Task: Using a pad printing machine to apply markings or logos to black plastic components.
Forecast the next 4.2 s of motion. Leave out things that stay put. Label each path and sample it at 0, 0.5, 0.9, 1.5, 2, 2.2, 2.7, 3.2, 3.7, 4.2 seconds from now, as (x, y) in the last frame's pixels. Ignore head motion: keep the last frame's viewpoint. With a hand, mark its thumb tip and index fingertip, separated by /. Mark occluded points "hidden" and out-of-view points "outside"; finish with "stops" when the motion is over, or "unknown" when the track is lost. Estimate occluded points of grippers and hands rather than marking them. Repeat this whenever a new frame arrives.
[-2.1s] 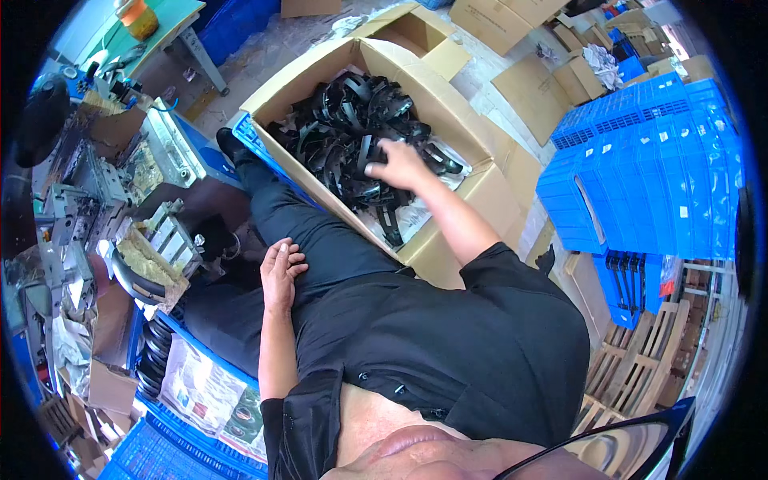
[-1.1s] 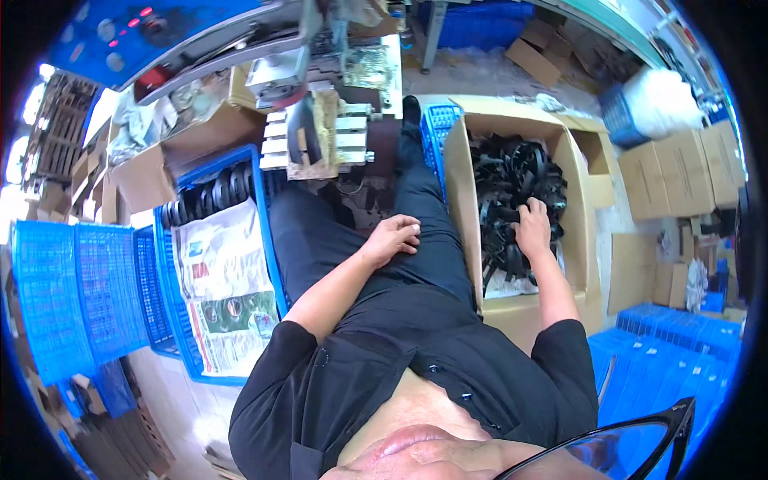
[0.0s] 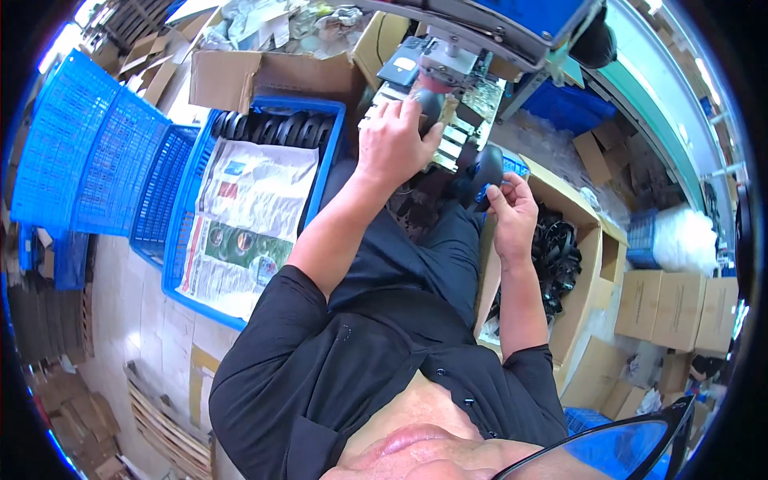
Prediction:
curved black plastic shell: (426, 108) (426, 106) (411, 104) (283, 181) (308, 173) (307, 174) stops
curved black plastic shell: (484, 174) (470, 142) (453, 125) (418, 114) stops
curved black plastic shell: hidden hidden hidden hidden hidden hidden (514, 280) (524, 279) (545, 273) (469, 245)
left hand: (435, 126)/(414, 115) (436, 125)/(414, 112) (420, 122)/(400, 110) (290, 192)/(277, 188) (313, 184)/(302, 173) (310, 184)/(303, 175) (305, 169)/(299, 161) (443, 130)/(409, 52) (482, 72)/outside (461, 262)/(450, 252)
right hand: (488, 187)/(497, 174) (479, 147)/(488, 138) (463, 131)/(471, 123) (428, 140)/(445, 115) (530, 233)/(542, 219) (531, 268)/(547, 256) (512, 286)/(520, 278) (538, 276)/(532, 279) (538, 273)/(550, 264) (478, 247)/(488, 219)

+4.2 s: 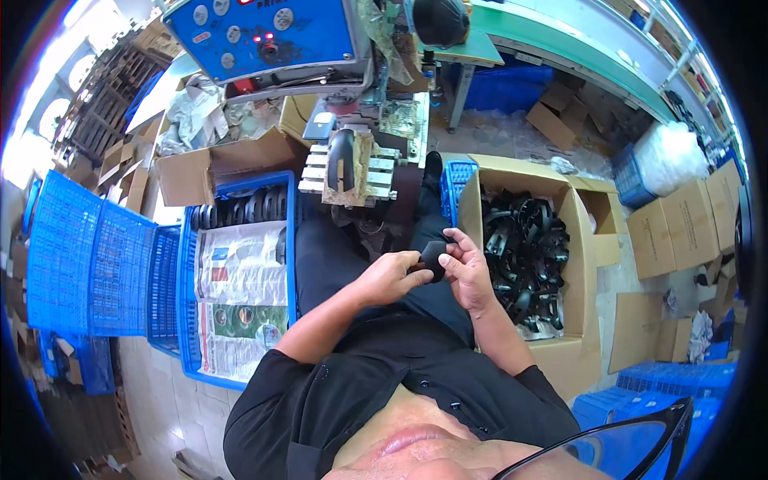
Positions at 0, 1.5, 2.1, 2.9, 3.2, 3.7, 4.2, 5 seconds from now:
curved black plastic shell: (433, 259) (418, 250) (422, 268) (422, 267) (395, 272) (391, 279) (402, 275) (400, 276)
left hand: (429, 276)/(419, 271) (404, 264)/(396, 264) (411, 270)/(406, 267) (412, 276)/(411, 271) (407, 273)/(407, 273) (387, 261)/(385, 259) (330, 196)/(323, 194) (347, 153)/(327, 141)
right hand: (441, 257)/(445, 229) (425, 249)/(422, 250) (436, 265)/(432, 262) (430, 267)/(426, 263) (408, 274)/(400, 271) (407, 276)/(398, 274) (415, 274)/(407, 272) (411, 274)/(408, 273)

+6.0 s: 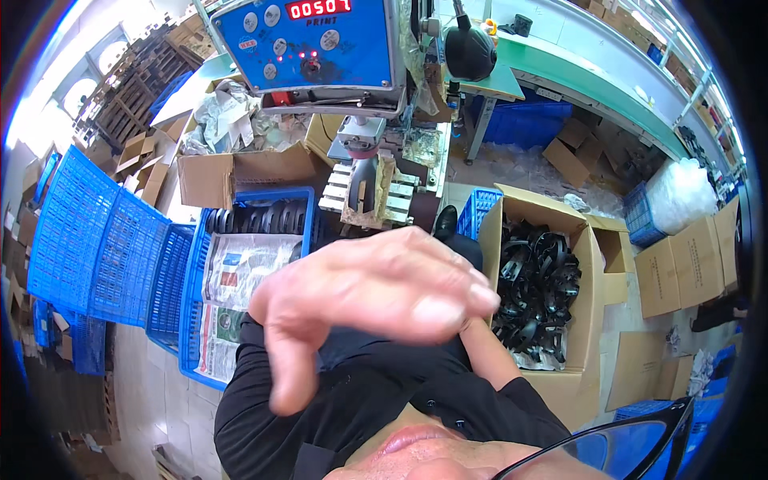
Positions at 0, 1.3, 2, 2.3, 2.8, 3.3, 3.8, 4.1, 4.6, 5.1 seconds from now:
curved black plastic shell: (362, 184) (362, 184) (362, 184) (362, 184) (362, 184) (362, 184) (362, 184) (368, 172) (336, 177) (268, 245)
curved black plastic shell: hidden (415, 295) (416, 293) (416, 291) (416, 292) (416, 298) (417, 284) (418, 276) (386, 178) (368, 180)
left hand: (305, 407)/(456, 325) (313, 413)/(465, 410) (254, 356)/(372, 387) (257, 360)/(368, 383) (285, 377)/(393, 397) (280, 353)/(423, 404) (411, 289)/(408, 275) (382, 185)/(354, 173) (348, 187)/(326, 187) (275, 252)/(264, 255)
right hand: (423, 300)/(418, 298) (427, 300)/(422, 297) (427, 298)/(421, 296) (427, 298)/(421, 296) (428, 299)/(421, 296) (427, 298)/(421, 296) (425, 301)/(421, 299) (425, 280)/(423, 269) (390, 183)/(401, 164) (431, 209)/(444, 186)

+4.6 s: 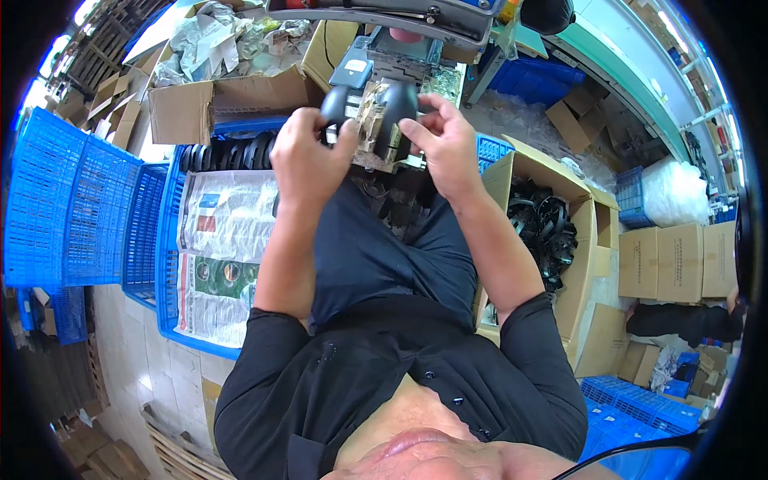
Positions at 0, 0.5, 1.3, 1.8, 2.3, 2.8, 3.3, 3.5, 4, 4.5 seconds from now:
curved black plastic shell: (335, 110) (243, 188) (270, 188) (268, 198) stops
curved black plastic shell: (397, 116) (374, 117) (374, 117) (374, 117) (374, 117) (374, 117) (324, 116) (286, 153) (244, 197) (255, 187)
curved black plastic shell: hidden hidden (512, 237) (500, 223) (400, 238) (438, 193) (386, 110) (369, 115) (376, 118) (376, 118)
left hand: (349, 123)/(321, 122) (252, 196)/(239, 199) (269, 200)/(258, 199) (394, 224)/(390, 188) (403, 249)/(397, 243) (382, 143)/(357, 142) (336, 129)/(312, 132) (296, 165)/(276, 168) (249, 205)/(237, 204) (256, 198)/(248, 197)
right hand: (402, 123)/(414, 101) (441, 155)/(456, 131) (508, 251)/(513, 245) (518, 233)/(522, 226) (414, 252)/(414, 236) (448, 202)/(449, 187) (389, 115)/(396, 104) (376, 118)/(391, 101) (513, 237)/(527, 223) (492, 257)/(495, 256)

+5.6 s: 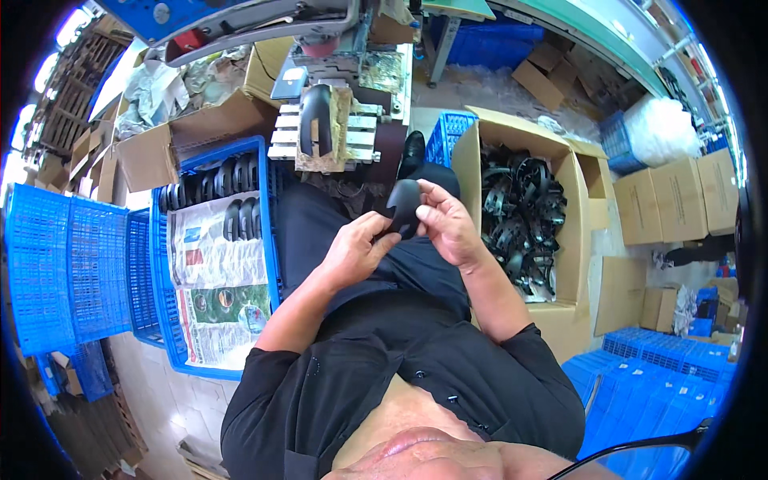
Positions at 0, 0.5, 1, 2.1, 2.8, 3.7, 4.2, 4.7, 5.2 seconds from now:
curved black plastic shell: (316, 119) (316, 119) (315, 111) (215, 219) (234, 217) (218, 224) stops
curved black plastic shell: (402, 209) (403, 208) (402, 178) (314, 122) (314, 122) (314, 122) (314, 122) (314, 111) (259, 154)
curved black plastic shell: hidden hidden hidden hidden (493, 217) (381, 236) (397, 214) (398, 174) (316, 118)
left hand: (397, 237)/(390, 231) (353, 200)/(344, 198) (331, 120)/(306, 114) (220, 227)/(208, 228) (247, 216)/(243, 216) (377, 212)/(382, 212) (351, 190)/(348, 194) (335, 123)/(306, 115) (278, 162)/(255, 167)
right hand: (420, 210)/(408, 188) (419, 216)/(418, 197) (417, 180)/(420, 158) (492, 188)/(500, 174) (489, 229)/(494, 225) (392, 243)/(386, 236) (412, 228)/(411, 222) (414, 180)/(419, 161) (326, 122)/(340, 102)

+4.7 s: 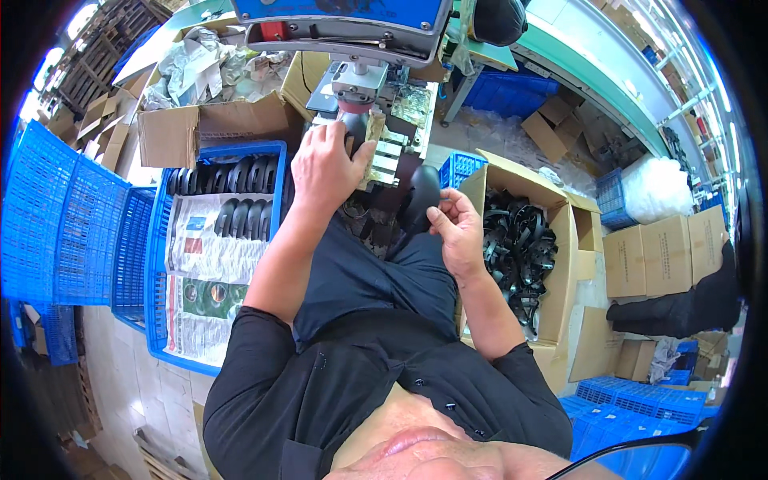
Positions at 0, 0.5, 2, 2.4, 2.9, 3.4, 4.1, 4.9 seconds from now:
curved black plastic shell: (353, 128) (293, 156) (214, 216) stops
curved black plastic shell: (419, 200) (353, 135) (349, 140) (349, 140) (349, 140) (349, 140) (308, 141) (203, 214)
curved black plastic shell: hidden hidden hidden hidden (471, 208) (390, 233) (368, 140) (378, 139)
left hand: (368, 144)/(343, 130) (307, 168)/(284, 168) (310, 219)/(305, 216) (357, 233)/(353, 230) (413, 241)/(405, 206) (385, 209)/(390, 206) (322, 153)/(298, 149) (207, 221)/(195, 219)
right hand: (429, 209)/(435, 192) (359, 141)/(373, 125) (472, 281)/(474, 275) (495, 277)/(493, 271) (489, 230)/(487, 219) (403, 245)/(403, 236) (374, 147)/(383, 128) (501, 242)/(516, 228)

